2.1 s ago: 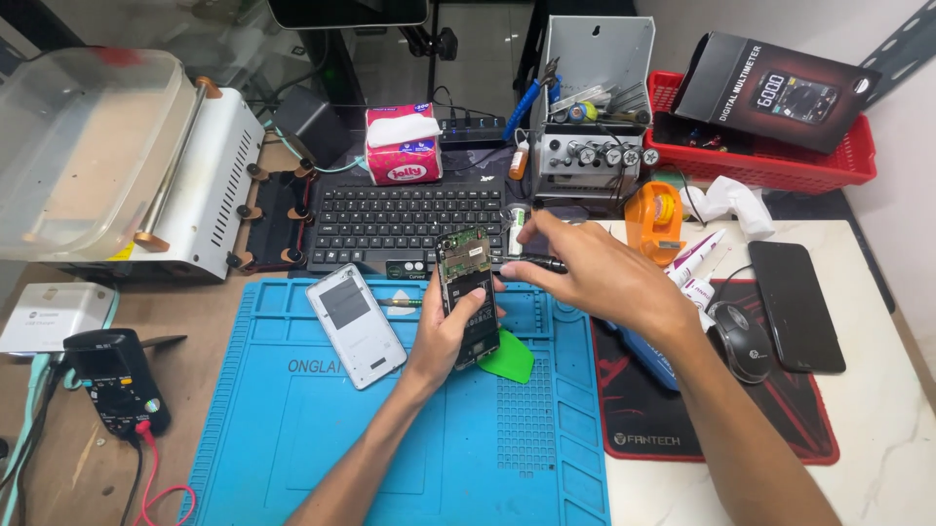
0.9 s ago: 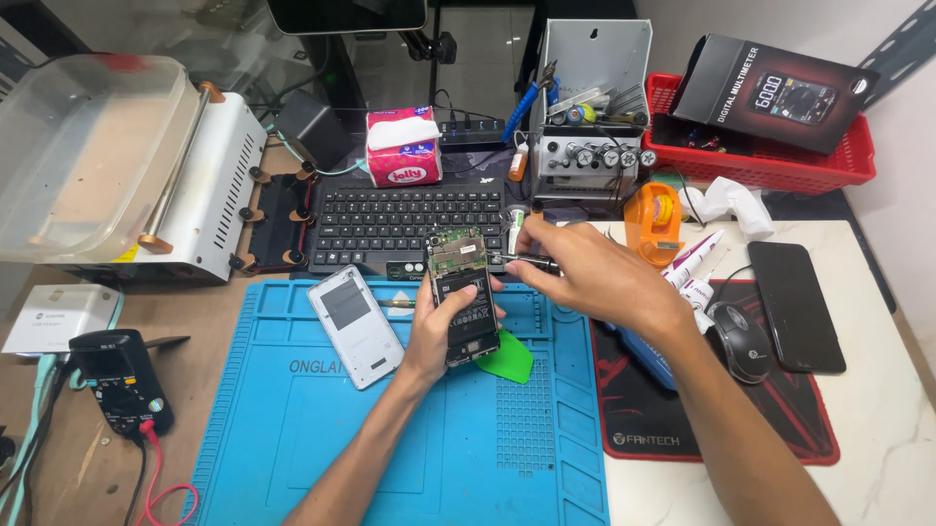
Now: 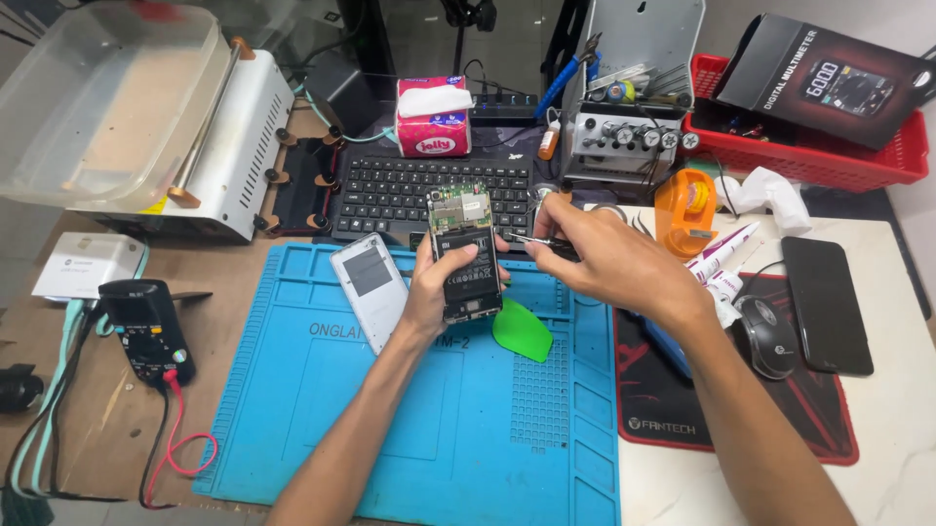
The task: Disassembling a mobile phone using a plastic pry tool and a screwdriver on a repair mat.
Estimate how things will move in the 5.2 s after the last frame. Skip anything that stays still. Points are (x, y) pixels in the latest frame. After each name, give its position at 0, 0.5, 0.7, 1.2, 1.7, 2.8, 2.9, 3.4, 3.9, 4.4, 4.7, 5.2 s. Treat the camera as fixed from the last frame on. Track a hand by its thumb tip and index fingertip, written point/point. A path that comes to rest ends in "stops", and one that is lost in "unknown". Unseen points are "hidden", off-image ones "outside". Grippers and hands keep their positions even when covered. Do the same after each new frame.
opened phone body with black battery: (465, 254) (344, 220) (330, 215) (332, 211) (441, 235) (483, 264) (482, 264) (489, 272) (491, 271) (488, 269) (487, 268) (480, 265)
black precision screwdriver: (550, 245) (433, 283) (419, 283) (426, 271) (504, 227) (525, 213) (527, 214) (541, 219) (546, 226) (541, 227) (547, 226) (540, 223)
green phone motherboard: (459, 207) (335, 177) (318, 175) (315, 171) (431, 191) (480, 219) (479, 219) (490, 229) (493, 227) (490, 224) (488, 224) (481, 220)
left hand: (479, 249)/(484, 233) (354, 218)/(357, 196) (340, 208)/(342, 189) (340, 204)/(341, 184) (450, 229)/(452, 209) (493, 258)/(490, 211) (492, 258)/(490, 211) (498, 266)/(493, 211) (499, 268)/(487, 214) (497, 262)/(490, 209) stops
right hand: (533, 251)/(542, 243) (428, 293)/(430, 301) (408, 283)/(410, 292) (432, 281)/(432, 264) (508, 244)/(504, 214) (512, 220)/(504, 209) (513, 223)/(505, 209) (522, 210)/(545, 245) (522, 242)/(534, 198) (520, 230)/(534, 232) (520, 217)/(532, 232) (519, 226)/(522, 218)

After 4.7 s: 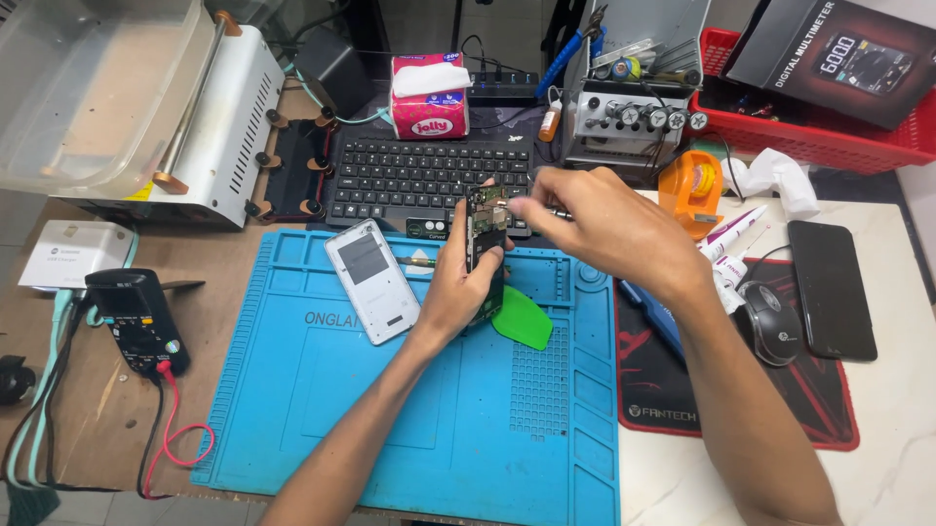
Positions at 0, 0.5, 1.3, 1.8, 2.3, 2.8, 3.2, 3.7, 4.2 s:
opened phone body with black battery: (487, 256) (480, 253) (335, 214) (335, 210) (462, 232) (488, 258) (490, 260) (499, 267) (497, 267)
black precision screwdriver: (550, 212) (543, 209) (411, 270) (405, 263) (537, 202) (544, 212) (542, 204) (559, 200) (563, 202)
green phone motherboard: (488, 210) (480, 206) (332, 174) (331, 169) (464, 186) (484, 207) (488, 210) (505, 220) (502, 218)
left hand: (491, 250)/(488, 194) (491, 248)/(488, 194) (344, 210)/(346, 174) (342, 207)/(346, 172) (470, 234)/(473, 186) (497, 251)/(495, 198) (501, 256)/(501, 204) (513, 264)/(517, 209) (510, 266)/(520, 224)
right hand: (522, 203)/(534, 219) (521, 213)/(524, 204) (414, 271)/(410, 279) (403, 266)/(404, 269) (517, 210)/(509, 187) (502, 209)/(493, 198) (504, 206)/(501, 196) (514, 215)/(518, 207) (519, 217)/(525, 208)

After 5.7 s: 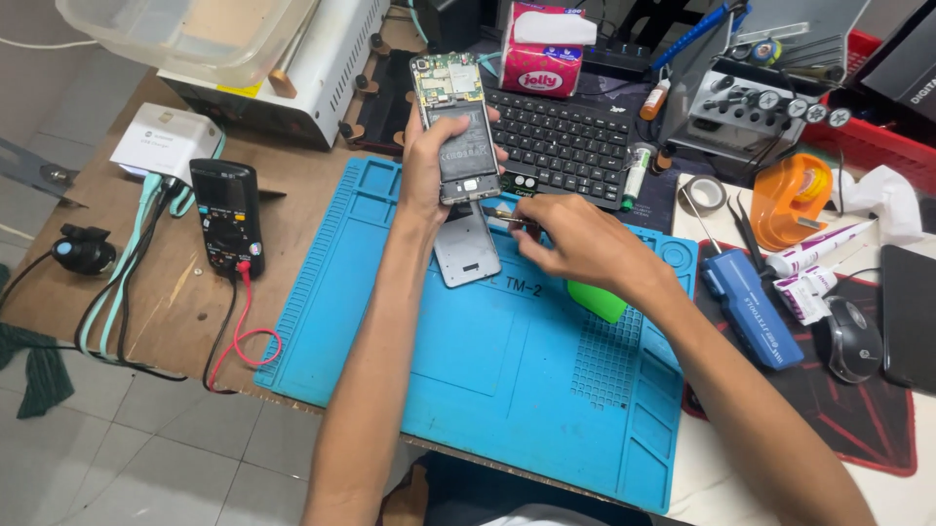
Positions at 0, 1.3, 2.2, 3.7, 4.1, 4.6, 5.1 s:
opened phone body with black battery: (456, 129) (580, 214) stops
black precision screwdriver: (525, 225) (639, 192) (642, 192) (656, 205) (642, 206) (652, 210) (651, 207)
green phone motherboard: (448, 80) (589, 166) (595, 166) stops
left hand: (469, 120)/(462, 98) (600, 220)/(601, 161) (603, 223)/(611, 164) (589, 217)/(587, 165) (595, 220)/(600, 167) (589, 218)/(596, 168) (597, 212)/(581, 149)
right hand: (516, 236)/(529, 238) (621, 196)/(622, 183) (627, 198)/(624, 184) (634, 199)/(639, 204) (648, 186)/(650, 225) (636, 225)/(642, 183) (639, 212)/(636, 201)

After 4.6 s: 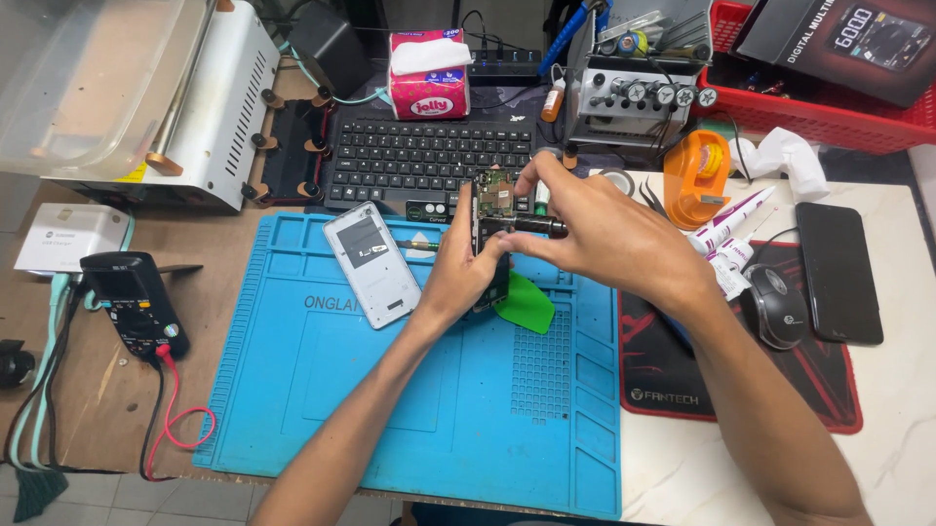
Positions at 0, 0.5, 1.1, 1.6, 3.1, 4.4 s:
opened phone body with black battery: (493, 240) (486, 238) (343, 183) (295, 180) (484, 239) (492, 248)
black precision screwdriver: (535, 225) (534, 221) (434, 263) (402, 268) (561, 173) (567, 177)
green phone motherboard: (494, 193) (489, 191) (330, 135) (269, 138) (485, 191) (497, 201)
left hand: (495, 236)/(493, 184) (497, 230)/(474, 169) (351, 173)/(348, 143) (290, 164)/(313, 151) (495, 240)/(497, 195) (506, 249)/(512, 200)
right hand: (521, 243)/(522, 199) (521, 230)/(522, 217) (422, 274)/(446, 273) (395, 271)/(414, 272) (542, 188)/(530, 169) (516, 215)/(527, 172)

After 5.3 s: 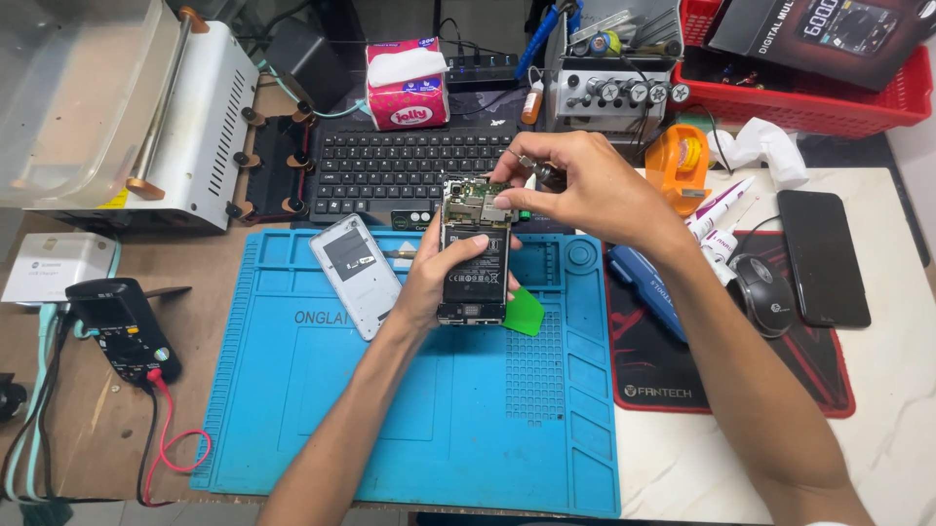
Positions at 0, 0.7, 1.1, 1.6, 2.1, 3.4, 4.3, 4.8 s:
opened phone body with black battery: (475, 251) (476, 253) (471, 247) (473, 249) (473, 249) (494, 284) (499, 291) (499, 291)
black precision screwdriver: (547, 174) (551, 165) (536, 206) (545, 182) (544, 187) (570, 149) (566, 146) (530, 190)
green phone motherboard: (477, 202) (478, 201) (468, 197) (474, 198) (477, 210) (497, 189) (485, 180) (470, 220)
left hand: (487, 242)/(492, 214) (488, 244)/(493, 215) (481, 240)/(480, 211) (483, 243)/(484, 211) (482, 238)/(485, 211) (497, 254)/(497, 227) (470, 215)/(488, 197) (468, 208)/(482, 204)
right hand: (497, 203)/(497, 184) (508, 174)/(502, 163) (503, 220)/(496, 220) (511, 195)/(495, 171) (502, 209)/(506, 194) (517, 163)/(522, 170) (516, 166)/(518, 164) (485, 196)/(479, 185)

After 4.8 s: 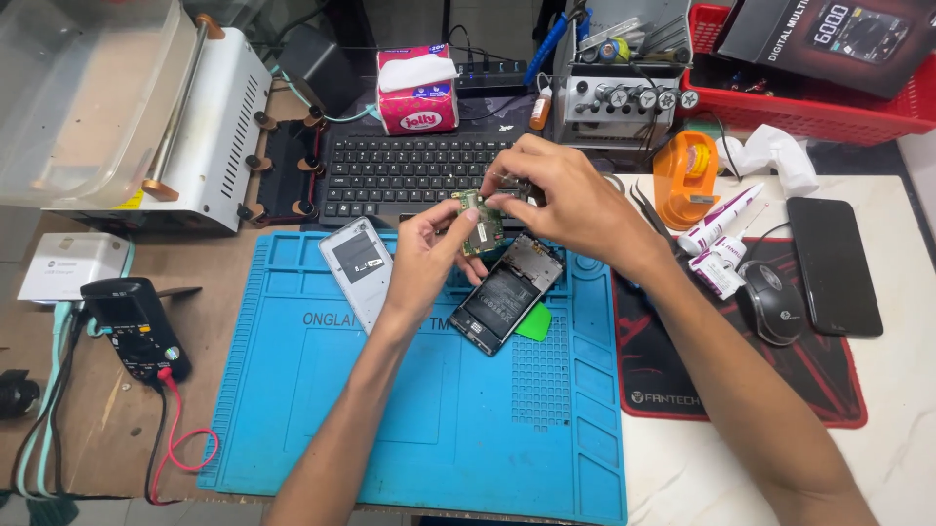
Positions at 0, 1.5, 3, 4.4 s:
black precision screwdriver: (538, 194) (519, 192) (411, 291) (543, 176)
green phone motherboard: (478, 224) (420, 196) (336, 180) (480, 204)
small black camera module: hidden (473, 201) (375, 319) (375, 319)
left hand: (476, 211)/(490, 207) (417, 185)/(434, 185) (325, 167)/(344, 180) (452, 217)/(450, 180)
right hand: (493, 200)/(487, 188) (472, 203)/(471, 196) (392, 303)/(408, 292) (496, 194)/(494, 196)

